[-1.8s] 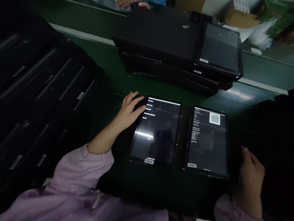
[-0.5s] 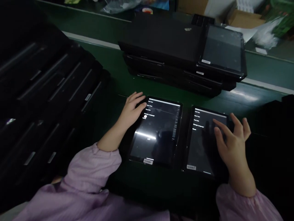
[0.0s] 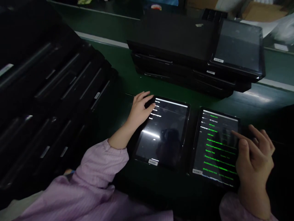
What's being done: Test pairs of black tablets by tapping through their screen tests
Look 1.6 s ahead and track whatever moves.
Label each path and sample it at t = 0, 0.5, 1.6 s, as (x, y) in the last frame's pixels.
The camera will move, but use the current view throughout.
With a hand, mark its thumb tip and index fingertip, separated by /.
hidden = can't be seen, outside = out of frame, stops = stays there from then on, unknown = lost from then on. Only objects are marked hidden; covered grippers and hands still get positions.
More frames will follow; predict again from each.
right hand: (241, 140)/(231, 133) (228, 143)/(220, 136) (225, 142)/(218, 134)

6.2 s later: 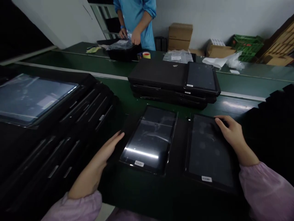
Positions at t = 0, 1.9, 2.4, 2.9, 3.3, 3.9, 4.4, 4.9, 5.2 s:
black foam tray: (181, 144) (182, 148) (185, 147) (184, 134) stops
black tablet with barcode label: (150, 139) (152, 144) (154, 140) (157, 131) stops
black tablet with barcode label: (210, 150) (214, 153) (215, 149) (209, 138) stops
left hand: (125, 129)/(127, 127) (114, 138)/(121, 138) (124, 135)/(123, 132) (147, 131)/(135, 110) (140, 127)/(139, 120) (142, 144)/(136, 125) (152, 133)/(141, 116) (149, 148)/(140, 124) (147, 146)/(142, 123)
right hand: (213, 117)/(211, 118) (255, 158)/(243, 145) (243, 150)/(243, 140) (259, 154)/(254, 141) (221, 151)/(215, 145) (232, 142)/(230, 134) (218, 169)/(210, 168) (219, 161)/(212, 159) (222, 162)/(215, 164)

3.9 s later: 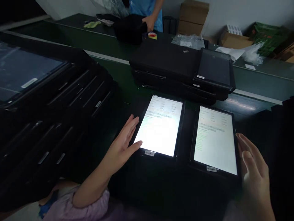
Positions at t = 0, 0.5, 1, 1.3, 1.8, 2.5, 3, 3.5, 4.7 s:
left hand: (141, 138)/(136, 116) (152, 128)/(142, 107) (148, 143)/(140, 116) (146, 142)/(142, 115) (140, 137)/(136, 113) (141, 140)/(136, 113) (142, 140)/(137, 113) (138, 133)/(135, 113) (134, 117)/(139, 110)
right hand: (242, 148)/(238, 137) (222, 174)/(212, 172) (224, 166)/(216, 162) (227, 168)/(219, 168) (206, 165)/(198, 158) (223, 169)/(219, 164) unknown

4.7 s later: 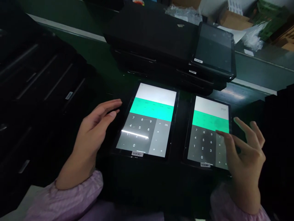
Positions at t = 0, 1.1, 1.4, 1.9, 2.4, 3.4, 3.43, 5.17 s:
left hand: (116, 112)/(121, 103) (116, 113)/(122, 106) (118, 112)/(124, 106) (122, 102)/(128, 90) (130, 107)/(135, 96) (136, 115)/(136, 96) (136, 115)/(136, 96) (137, 93)/(136, 85)
right hand: (224, 135)/(217, 134) (224, 130)/(218, 127) (228, 129)/(222, 126) (166, 125)/(162, 117) (167, 121)/(165, 115) (168, 120)/(167, 116) (166, 120)/(165, 115) (249, 155)/(259, 145)

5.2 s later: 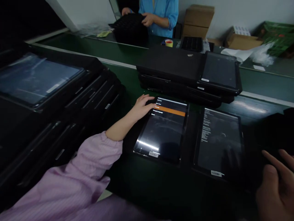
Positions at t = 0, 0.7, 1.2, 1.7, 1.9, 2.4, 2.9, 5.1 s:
right hand: (262, 166)/(269, 154) (212, 159)/(206, 151) (241, 148)/(235, 140) unknown

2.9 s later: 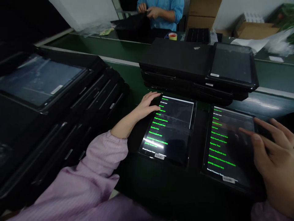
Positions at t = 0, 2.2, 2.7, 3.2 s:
black tablet with barcode label: (42, 81) hidden hidden (242, 148)
right hand: (251, 135)/(240, 130) outside/(271, 130) unknown

